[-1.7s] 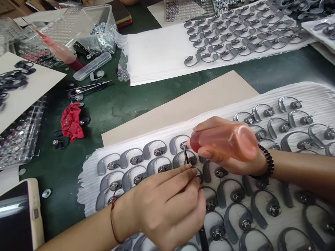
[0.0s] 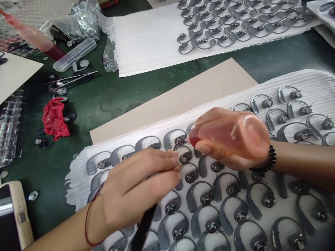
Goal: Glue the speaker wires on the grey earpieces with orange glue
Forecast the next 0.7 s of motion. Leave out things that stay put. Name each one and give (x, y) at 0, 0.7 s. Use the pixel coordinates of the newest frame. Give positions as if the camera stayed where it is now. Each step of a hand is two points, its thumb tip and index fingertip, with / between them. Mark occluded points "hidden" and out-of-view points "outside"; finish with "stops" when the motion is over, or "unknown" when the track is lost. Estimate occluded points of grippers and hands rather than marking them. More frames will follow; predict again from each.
black tweezers: (152, 206) (134, 189)
left hand: (172, 179)/(177, 181) (160, 161)/(169, 170)

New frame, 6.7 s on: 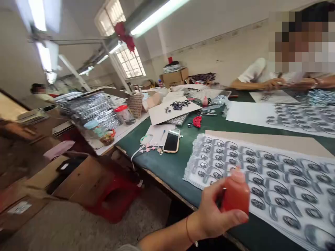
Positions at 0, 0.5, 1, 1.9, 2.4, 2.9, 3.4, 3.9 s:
orange glue squeeze bottle: (235, 195) (176, 164) (176, 161) (328, 179) outside outside outside (332, 213)
black tweezers: (221, 195) (170, 165) (170, 163) (250, 202) (274, 238) outside outside outside
left hand: (253, 219)/(247, 193) (179, 167)/(177, 167) (180, 166)/(174, 164) (256, 209)/(266, 207) (273, 240)/(293, 246) (286, 250)/outside (288, 249)/outside (294, 247)/outside

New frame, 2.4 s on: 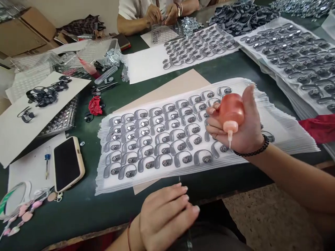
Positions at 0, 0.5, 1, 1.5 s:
orange glue squeeze bottle: (231, 113) (217, 128) (206, 148) (203, 153)
black tweezers: (185, 213) (198, 200) stops
left hand: (185, 212)/(196, 207) (197, 200)/(205, 199) (197, 197)/(204, 194) (199, 195)/(203, 191)
right hand: (243, 88)/(223, 109) (220, 113)/(206, 124) (197, 159)/(198, 145) (194, 161)/(195, 150)

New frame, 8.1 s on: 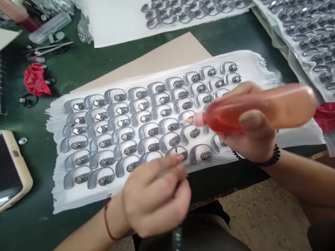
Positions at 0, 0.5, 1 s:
orange glue squeeze bottle: (255, 110) (222, 139) (207, 151)
black tweezers: (178, 206) (182, 185) (187, 185)
left hand: (179, 176)/(184, 180) (181, 181)/(186, 181) (186, 185)/(189, 183)
right hand: (238, 112)/(214, 110) (213, 152)/(203, 129) (188, 166)/(191, 139)

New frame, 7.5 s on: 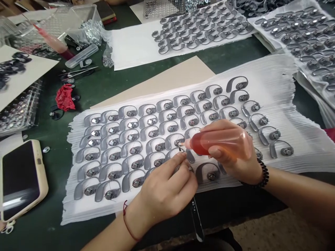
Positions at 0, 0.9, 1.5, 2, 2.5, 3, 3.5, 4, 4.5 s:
orange glue squeeze bottle: (220, 144) (210, 150) (211, 149) (215, 150) (213, 147) (213, 148) (217, 149) (219, 150) (219, 152)
black tweezers: (192, 195) (193, 195) (193, 195) (193, 195) (191, 195) (173, 193) (142, 160) stops
left hand: (190, 174)/(190, 177) (190, 173)/(191, 177) (190, 173)/(190, 177) (190, 173)/(191, 177) (189, 172)/(189, 178) (178, 170)/(185, 174) (168, 151)/(168, 162) stops
right hand: (206, 151)/(201, 147) (194, 158)/(196, 145) (194, 158)/(196, 142) (196, 158)/(199, 142) (195, 154)/(199, 141) (195, 156)/(198, 142) (197, 157)/(200, 146) (199, 153)/(202, 147) (197, 157)/(202, 150)

